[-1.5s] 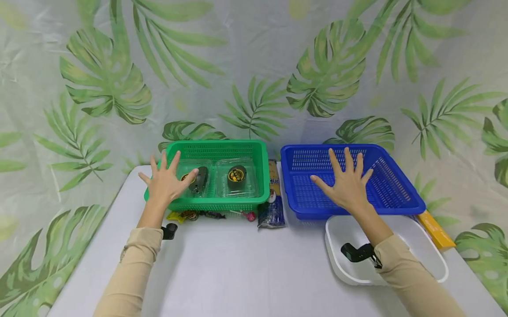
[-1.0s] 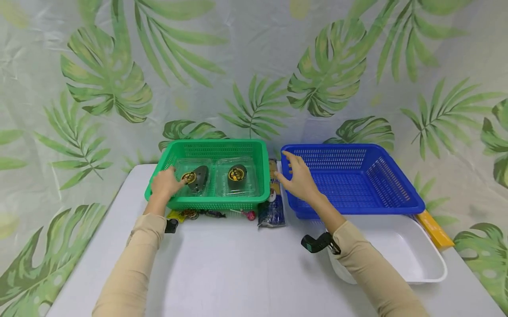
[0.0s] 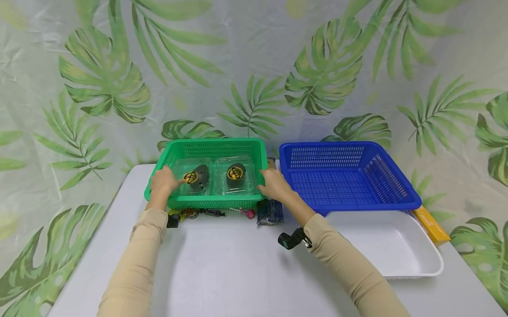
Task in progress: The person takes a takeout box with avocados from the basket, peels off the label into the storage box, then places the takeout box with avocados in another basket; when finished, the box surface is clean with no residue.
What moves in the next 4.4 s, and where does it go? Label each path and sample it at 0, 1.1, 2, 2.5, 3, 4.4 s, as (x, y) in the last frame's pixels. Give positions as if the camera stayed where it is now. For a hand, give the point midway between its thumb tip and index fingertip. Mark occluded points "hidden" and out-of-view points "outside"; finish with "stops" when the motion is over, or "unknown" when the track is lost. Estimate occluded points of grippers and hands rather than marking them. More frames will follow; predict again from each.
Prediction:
clear takeout box with avocado: (235, 176) (233, 177) (230, 165) (239, 191) (238, 244) (236, 261)
round yellow and black label: (235, 173) (233, 173) (230, 158) (242, 186) (238, 239) (237, 255)
left hand: (180, 174) (160, 173) (158, 173) (159, 173) (158, 173) (224, 227)
right hand: (262, 178) (242, 178) (252, 161) (266, 192) (264, 238) (263, 256)

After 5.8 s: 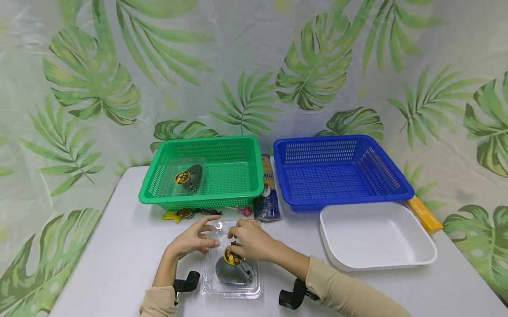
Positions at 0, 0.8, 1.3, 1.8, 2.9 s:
round yellow and black label: (233, 255) (233, 254) (232, 256) (272, 232) (364, 230)
right hand: (233, 243) (240, 242) (236, 249) (277, 225) (369, 225)

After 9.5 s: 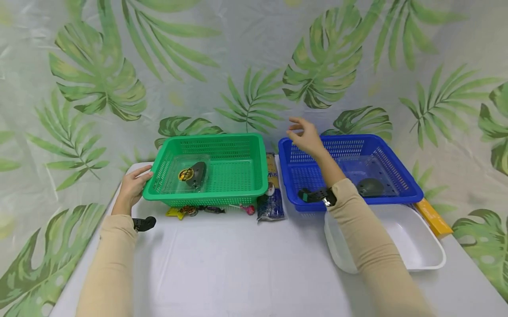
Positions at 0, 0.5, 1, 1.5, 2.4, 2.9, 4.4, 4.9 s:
clear takeout box with avocado: (188, 174) (188, 174) (188, 175) (189, 173) (205, 162) (208, 181) (229, 252) (230, 252)
round yellow and black label: (186, 174) (186, 174) (185, 175) (185, 173) (207, 157) (211, 181) (231, 253) (231, 253)
right hand: (291, 126) (222, 155) (201, 175) (207, 171) (229, 159) (235, 181) (258, 255) (257, 255)

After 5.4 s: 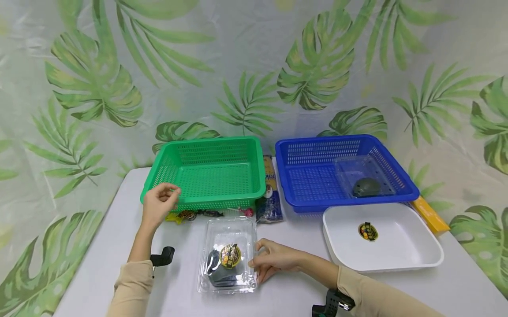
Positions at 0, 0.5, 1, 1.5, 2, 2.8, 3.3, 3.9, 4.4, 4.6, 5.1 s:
left hand: (184, 189) (217, 227) stops
right hand: (256, 257) (258, 252) (230, 234) (228, 246) (230, 246) (234, 247) (235, 245) (237, 249) (229, 268) (227, 268) (232, 261)

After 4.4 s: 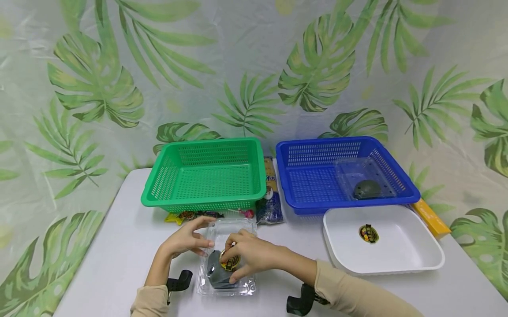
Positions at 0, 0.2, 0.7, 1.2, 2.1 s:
round yellow and black label: (229, 259) (229, 260) (224, 259) (242, 230) hidden
right hand: (229, 269) (228, 269) (232, 263) (252, 225) (342, 240)

